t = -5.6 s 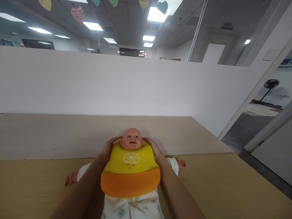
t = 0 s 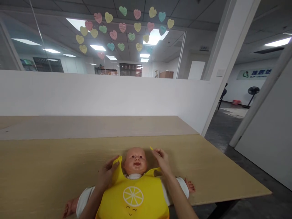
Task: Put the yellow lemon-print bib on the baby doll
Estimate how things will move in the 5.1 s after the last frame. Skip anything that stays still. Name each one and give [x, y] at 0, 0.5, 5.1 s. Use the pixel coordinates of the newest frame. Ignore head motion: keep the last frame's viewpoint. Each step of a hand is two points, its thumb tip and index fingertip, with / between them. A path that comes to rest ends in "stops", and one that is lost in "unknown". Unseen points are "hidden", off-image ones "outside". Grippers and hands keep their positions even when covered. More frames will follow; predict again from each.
yellow lemon-print bib: [133, 200] [133, 201] [194, 163]
left hand: [120, 163]/[119, 158] [125, 173]/[127, 163] unknown
right hand: [153, 150]/[154, 154] [128, 167]/[130, 162] unknown

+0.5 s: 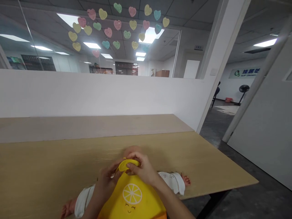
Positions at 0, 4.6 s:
yellow lemon-print bib: [132, 198] [189, 158]

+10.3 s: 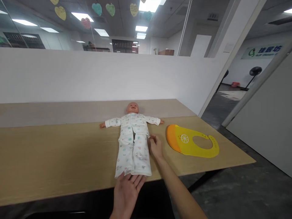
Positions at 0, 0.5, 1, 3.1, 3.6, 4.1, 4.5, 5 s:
yellow lemon-print bib: [188, 141] [188, 141] [188, 141] [182, 138] [153, 162] [135, 145] [133, 131] [133, 127]
left hand: [126, 173]/[132, 172] [131, 194]/[137, 185] [134, 188]/[139, 176] unknown
right hand: [151, 140]/[150, 137] [155, 150]/[152, 149] [154, 148]/[151, 148] [192, 139]/[190, 137] [172, 144]/[164, 133] [153, 124]/[147, 118] [148, 101]/[143, 106] [140, 102]/[141, 107]

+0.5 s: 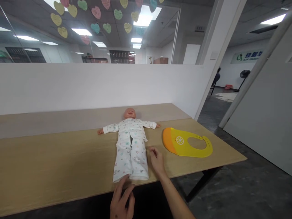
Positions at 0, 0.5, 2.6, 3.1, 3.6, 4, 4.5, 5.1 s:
yellow lemon-print bib: [184, 142] [184, 142] [178, 139] [149, 163] [131, 147] [130, 134] [130, 131] [130, 134]
left hand: [129, 195]/[134, 186] [132, 189]/[136, 177] unknown
right hand: [151, 151]/[148, 150] [150, 150]/[148, 150] [186, 139]/[185, 138] [164, 143]/[158, 134] [147, 126]/[141, 120] [143, 105]/[139, 110] [136, 107]/[137, 111] [137, 114]/[137, 115]

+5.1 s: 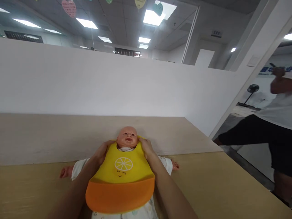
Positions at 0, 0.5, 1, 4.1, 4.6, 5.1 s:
left hand: [118, 144]/[120, 145] [115, 142]/[119, 138] [117, 142]/[119, 138] [117, 140]/[116, 141] stops
right hand: [138, 140]/[137, 141] [134, 142]/[134, 142] [129, 140]/[129, 142] [132, 141]/[129, 138] unknown

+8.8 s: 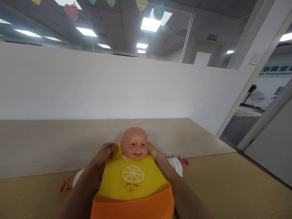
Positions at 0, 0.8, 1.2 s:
left hand: [121, 146]/[118, 150] [121, 148]/[124, 149] [123, 145]/[126, 148]
right hand: [137, 144]/[136, 147] [142, 146]/[137, 146] [145, 144]/[143, 146]

